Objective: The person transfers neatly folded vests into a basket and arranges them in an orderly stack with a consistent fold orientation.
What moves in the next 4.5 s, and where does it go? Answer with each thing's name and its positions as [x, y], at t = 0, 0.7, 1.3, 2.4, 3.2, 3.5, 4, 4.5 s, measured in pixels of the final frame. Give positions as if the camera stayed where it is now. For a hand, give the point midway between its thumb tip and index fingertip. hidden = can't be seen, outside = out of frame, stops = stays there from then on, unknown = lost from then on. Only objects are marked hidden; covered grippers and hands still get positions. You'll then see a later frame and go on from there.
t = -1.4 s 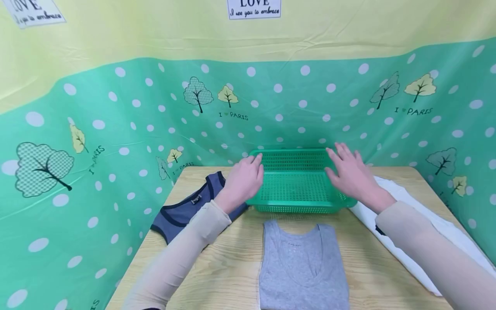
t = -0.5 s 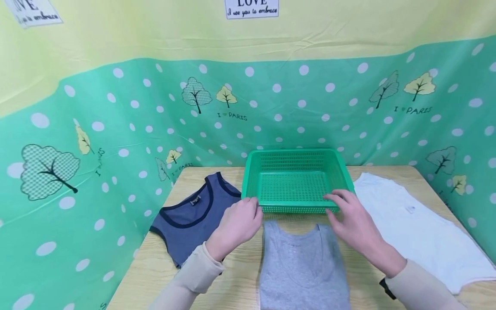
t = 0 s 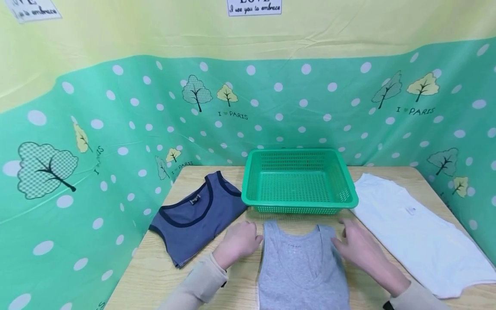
left hand: [254, 241] [262, 252] [265, 255] [269, 253] [269, 240] [268, 236] [269, 248] [269, 247]
right hand: [336, 230] [336, 256] [332, 258] [325, 254] stops

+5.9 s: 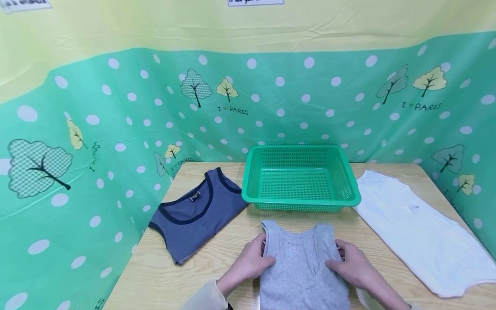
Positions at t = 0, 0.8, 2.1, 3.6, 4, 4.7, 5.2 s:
folded gray vest: [301, 269] [304, 263] [304, 246] [300, 200] [300, 192] [299, 181] [300, 172]
left hand: [271, 255] [273, 247] [270, 228] [266, 184] [267, 175] [267, 166] [269, 156]
right hand: [325, 256] [326, 251] [328, 234] [327, 191] [327, 182] [324, 170] [323, 161]

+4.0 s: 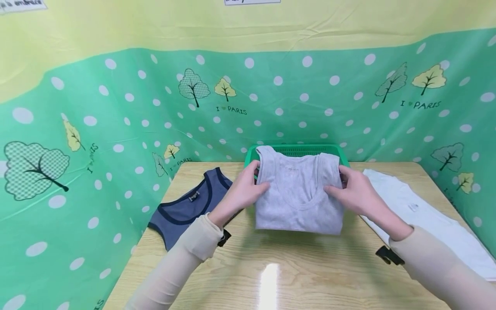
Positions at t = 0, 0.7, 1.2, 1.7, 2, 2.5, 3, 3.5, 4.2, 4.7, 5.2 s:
folded gray vest: [298, 192] [298, 181] [298, 172] [297, 166] [296, 164] [295, 169] [295, 174] [295, 177] [294, 180] stops
left hand: [265, 175] [265, 166] [267, 156] [267, 151] [267, 149] [266, 151] [270, 161] [268, 164] [267, 171] stops
right hand: [325, 182] [322, 169] [322, 161] [319, 157] [319, 156] [316, 161] [318, 166] [315, 169] [315, 166] [312, 172] [313, 172]

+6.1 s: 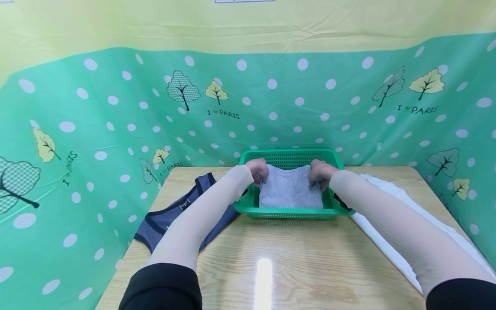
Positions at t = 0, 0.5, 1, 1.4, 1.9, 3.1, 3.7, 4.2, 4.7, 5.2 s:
left hand: [263, 173] [264, 174] [265, 176] [264, 173] [265, 159] [266, 167] [261, 162] [264, 157] stops
right hand: [310, 182] [310, 182] [310, 182] [310, 179] [311, 164] stops

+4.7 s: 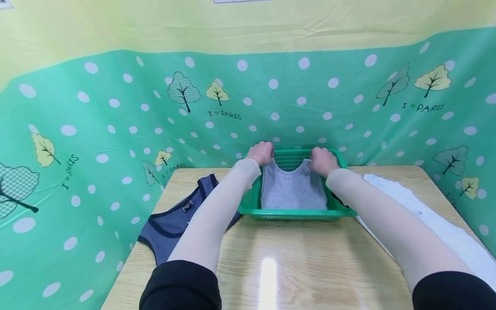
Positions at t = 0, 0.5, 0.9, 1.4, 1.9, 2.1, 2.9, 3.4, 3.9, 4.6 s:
left hand: [268, 157] [269, 156] [269, 156] [274, 169] [274, 197] [274, 198] [276, 207] [278, 198] [269, 189] [272, 236]
right hand: [313, 162] [313, 164] [310, 166] [306, 163] [303, 194] [305, 195] [305, 204] [305, 199] [303, 194] [306, 236]

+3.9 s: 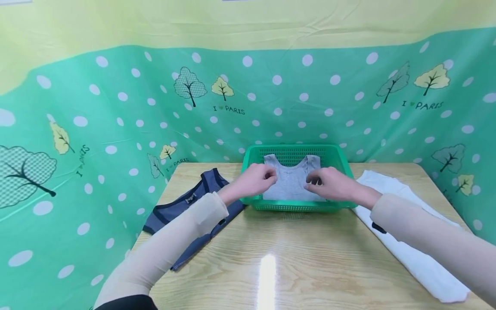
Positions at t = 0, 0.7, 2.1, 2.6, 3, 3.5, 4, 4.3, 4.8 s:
left hand: [272, 182] [274, 226] [246, 252] [212, 240] [182, 238] [164, 250] [164, 252] [164, 250] [166, 248]
right hand: [304, 188] [306, 226] [284, 252] [273, 248] [261, 240] [246, 228] [234, 219] [231, 219] [226, 210]

